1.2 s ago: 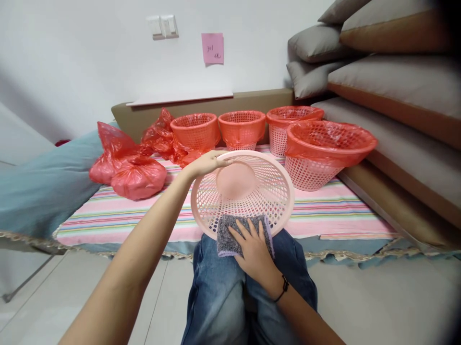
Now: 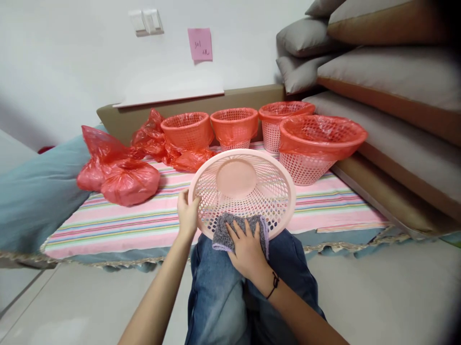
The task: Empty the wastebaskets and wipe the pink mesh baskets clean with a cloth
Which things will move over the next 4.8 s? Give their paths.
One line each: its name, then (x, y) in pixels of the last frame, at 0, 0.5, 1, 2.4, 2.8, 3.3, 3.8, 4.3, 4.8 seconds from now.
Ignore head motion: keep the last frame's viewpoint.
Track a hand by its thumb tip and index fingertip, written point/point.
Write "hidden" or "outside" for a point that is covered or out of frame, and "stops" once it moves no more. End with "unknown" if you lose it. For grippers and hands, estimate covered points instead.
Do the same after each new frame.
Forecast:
left hand: (202, 196)/(198, 186) (235, 163)/(243, 159) (213, 173)/(219, 166) (235, 163)/(242, 154) (226, 167)/(235, 167) (216, 171)/(220, 173) (208, 181)/(213, 176) (209, 208)/(202, 193) (215, 169)/(218, 166)

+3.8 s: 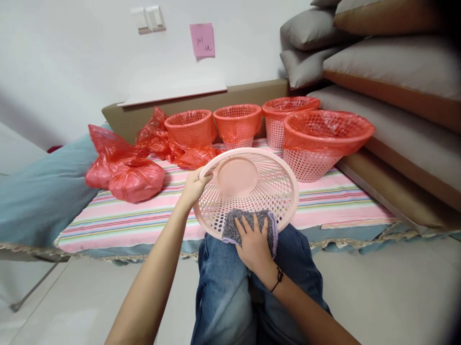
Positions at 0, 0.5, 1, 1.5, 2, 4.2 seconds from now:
gray cloth with purple trim: (249, 230) (250, 228) (248, 229) (240, 227) (240, 237) (236, 213)
left hand: (213, 177)/(217, 172) (213, 204)/(206, 189) (219, 165)/(222, 162) (210, 208)/(203, 195) (214, 173)/(223, 163) (255, 150)/(249, 160)
right hand: (234, 240)/(235, 219) (234, 239)/(235, 218) (232, 240)/(233, 218) (227, 241)/(223, 219) (249, 242)/(239, 230) (230, 220)/(226, 217)

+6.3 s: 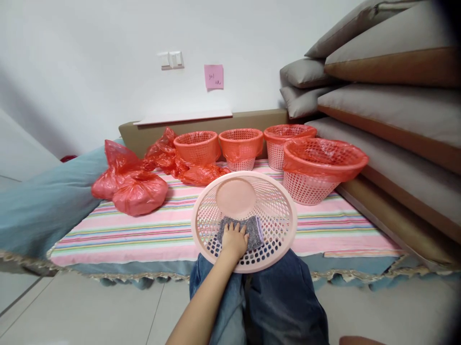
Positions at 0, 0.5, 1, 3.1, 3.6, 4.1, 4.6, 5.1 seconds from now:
gray cloth with purple trim: (241, 233) (241, 233) (234, 233) hidden (230, 214) (228, 223) (240, 273) (243, 286)
left hand: (248, 233)/(245, 226) (248, 235)/(247, 229) (248, 265)/(252, 253) (209, 234)/(200, 216) (210, 238)/(201, 219) (210, 234)/(201, 217) (209, 231)/(202, 217) (209, 230)/(202, 216)

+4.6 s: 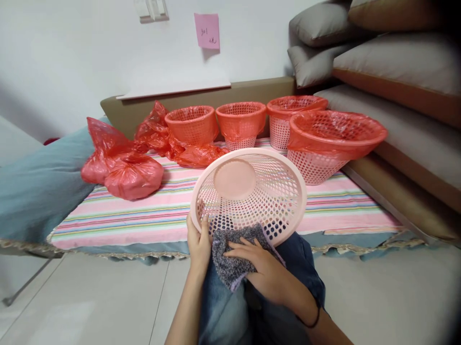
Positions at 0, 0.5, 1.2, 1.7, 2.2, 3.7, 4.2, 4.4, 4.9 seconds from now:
gray cloth with purple trim: (241, 255) (244, 269) (239, 185) hidden hidden (259, 217) (233, 198) (232, 199) (230, 217)
left hand: (207, 215)/(199, 201) (207, 215)/(199, 200) (209, 187)/(219, 172) (206, 192)/(212, 173) (206, 212)/(200, 196) (208, 208)/(204, 189) stops
right hand: (252, 276)/(222, 255) (262, 291)/(227, 266) (237, 187)/(230, 178) unknown

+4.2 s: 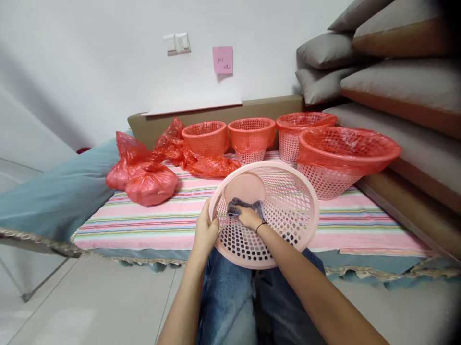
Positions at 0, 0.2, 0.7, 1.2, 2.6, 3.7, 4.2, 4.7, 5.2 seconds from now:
gray cloth with purple trim: (243, 208) (243, 209) (241, 226) (254, 274) (235, 223) (255, 190) (248, 205) (240, 218) (252, 266)
left hand: (218, 219)/(218, 196) (218, 218)/(219, 197) (218, 217)/(219, 197) (218, 217)/(218, 197) (215, 211)/(222, 188) (223, 225)/(213, 206) (219, 221)/(216, 200) stops
right hand: (236, 212)/(229, 206) (231, 208)/(229, 207) (239, 233)/(227, 226) (273, 302)/(233, 273) (232, 231)/(222, 226) (263, 203)/(252, 185) unknown

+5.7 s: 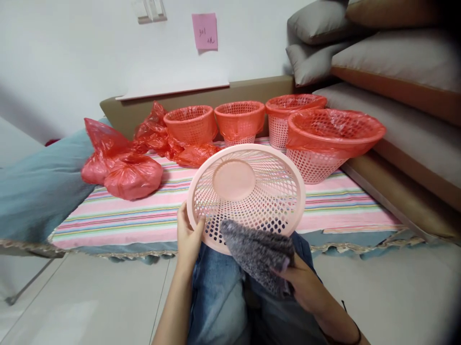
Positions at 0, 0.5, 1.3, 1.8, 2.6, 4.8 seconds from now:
gray cloth with purple trim: (260, 255) (265, 238) (236, 213) (226, 204) (245, 255) (226, 213)
left hand: (205, 214)/(191, 199) (204, 210)/(199, 196) (205, 223)/(197, 207) (207, 222)/(197, 205) (210, 225)/(197, 214) (204, 215)/(197, 202)
right hand: (266, 260)/(254, 240) (271, 227)/(267, 220) unknown

